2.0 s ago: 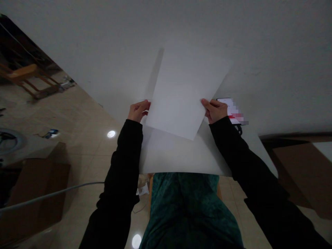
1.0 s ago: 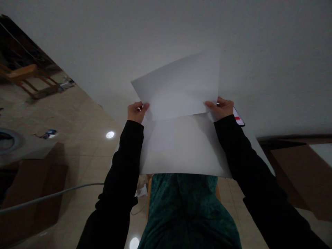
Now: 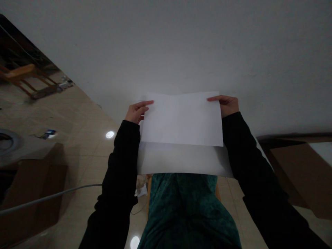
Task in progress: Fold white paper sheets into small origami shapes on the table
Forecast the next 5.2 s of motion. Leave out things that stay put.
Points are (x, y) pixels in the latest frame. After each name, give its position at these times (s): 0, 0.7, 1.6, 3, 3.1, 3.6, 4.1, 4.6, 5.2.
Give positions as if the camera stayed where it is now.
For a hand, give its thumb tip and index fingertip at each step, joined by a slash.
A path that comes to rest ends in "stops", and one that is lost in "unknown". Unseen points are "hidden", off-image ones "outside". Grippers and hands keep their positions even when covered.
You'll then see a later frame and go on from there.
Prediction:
white paper sheet: (182, 120) (174, 103) (172, 100) (188, 100) (188, 100) (187, 105) stops
left hand: (149, 108)/(153, 103) (144, 98)/(139, 97) (146, 102)/(149, 100) (175, 109)/(170, 103) (176, 106)/(168, 95) (179, 102)/(173, 95) (175, 104)/(176, 100) (176, 107)/(176, 105) (177, 105)/(174, 101)

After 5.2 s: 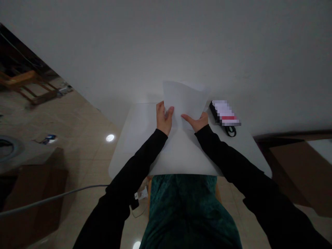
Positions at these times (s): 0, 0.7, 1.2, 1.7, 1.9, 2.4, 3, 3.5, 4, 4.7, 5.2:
white paper sheet: (183, 106) (183, 107) (180, 105) (179, 107) (178, 106) (184, 108) (185, 110) (183, 108) (181, 107) (178, 106) (175, 105)
left hand: (174, 107)/(171, 103) (175, 111)/(171, 109) (170, 108)/(166, 109) (169, 108)/(166, 105) (167, 107)/(165, 106) (170, 109)/(169, 110) (172, 109)/(169, 110) (169, 108)/(168, 108) (168, 107)/(166, 108) (166, 107)/(164, 108) (162, 105)/(160, 106)
right hand: (182, 115)/(187, 112) (181, 117)/(186, 114) (180, 118)/(183, 114) (187, 110)/(187, 107) (186, 111)/(185, 108) (198, 100)/(198, 100) (203, 98)/(207, 96) (197, 101)/(196, 104) (197, 102)/(196, 106) (189, 107)/(188, 112) (184, 113)/(184, 117)

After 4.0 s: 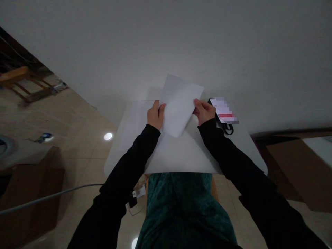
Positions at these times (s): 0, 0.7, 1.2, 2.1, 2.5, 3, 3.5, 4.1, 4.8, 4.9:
white paper sheet: (179, 105) (176, 104) (173, 103) (171, 103) (169, 102) (166, 101) (166, 99) (162, 97) (169, 101) (168, 105)
left hand: (165, 104)/(164, 106) (163, 104)/(161, 105) (160, 103)/(157, 104) (157, 102)/(155, 102) (156, 101)/(153, 102) (152, 101)/(150, 100) (152, 100)/(151, 101) (149, 100)/(149, 103) (157, 101)/(157, 103) (156, 101)/(158, 107)
right hand: (195, 99)/(193, 104) (186, 105)/(186, 110) (182, 111)/(182, 115) (177, 115)/(178, 120) (176, 117)/(178, 124) (174, 118)/(173, 126) (176, 118)/(173, 124) (173, 120)/(174, 125) (181, 113)/(185, 123) (181, 113)/(185, 122)

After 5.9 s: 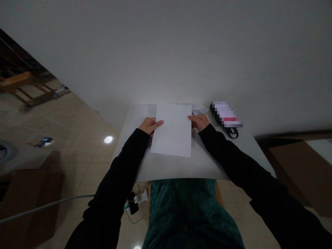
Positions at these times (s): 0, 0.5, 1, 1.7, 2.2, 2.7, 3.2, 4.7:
white paper sheet: (172, 129) (167, 119) (157, 104) (173, 138) (175, 140) (177, 140) (177, 137) (182, 139)
left hand: (165, 122)/(161, 127) (159, 115)/(155, 121) (147, 107)/(149, 109) (171, 122)/(170, 114) (176, 124)/(175, 124) (174, 123)/(176, 124) (170, 121)/(171, 122) (169, 125)/(169, 125)
right hand: (186, 116)/(188, 123) (184, 118)/(183, 119) (187, 113)/(186, 110) (187, 124)/(186, 125) (178, 122)/(176, 123) (184, 121)/(184, 123) (190, 116)/(189, 113) (188, 116)/(187, 121)

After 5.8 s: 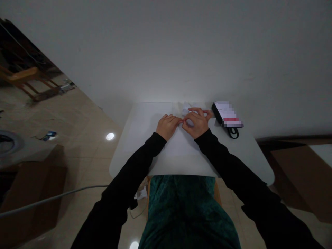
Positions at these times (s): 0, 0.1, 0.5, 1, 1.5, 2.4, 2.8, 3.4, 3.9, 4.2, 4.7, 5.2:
white paper sheet: (184, 138) (183, 138) (170, 107) (177, 110) (179, 109) (186, 109) (186, 118) (179, 111) (176, 112) (176, 132) (176, 147) (179, 146)
left hand: (182, 121)/(181, 123) (180, 119)/(180, 121) (149, 104)/(151, 106) (156, 107)/(158, 109) (156, 107)/(158, 109) (170, 110)/(170, 109) (173, 117)/(174, 118) (172, 112)/(170, 109) (157, 105)/(149, 99) (159, 108)/(161, 105) (175, 124)/(173, 126) (180, 126)/(178, 125)
right hand: (184, 120)/(184, 122) (186, 120)/(187, 121) (201, 107)/(200, 108) (189, 118)/(189, 116) (190, 116)/(189, 114) (196, 112)/(196, 107) unknown

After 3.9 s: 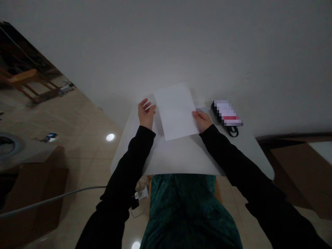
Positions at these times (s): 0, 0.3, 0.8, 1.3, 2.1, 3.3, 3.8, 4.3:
white paper sheet: (176, 112) (176, 131) (177, 147) (179, 145) (180, 139) (180, 141) (183, 129) (179, 137)
left hand: (157, 105)/(149, 99) (159, 108)/(161, 105) (175, 124)/(173, 126) (180, 125)/(178, 125) (175, 122)/(176, 123) (173, 124)/(173, 123) (157, 120)/(157, 122) (179, 120)/(180, 119)
right hand: (191, 112)/(188, 116) (182, 121)/(185, 127) (185, 127)/(187, 129) (186, 124)/(186, 126) (189, 121)/(191, 121) (187, 119)/(185, 122) (197, 110)/(197, 113) (186, 117)/(187, 119)

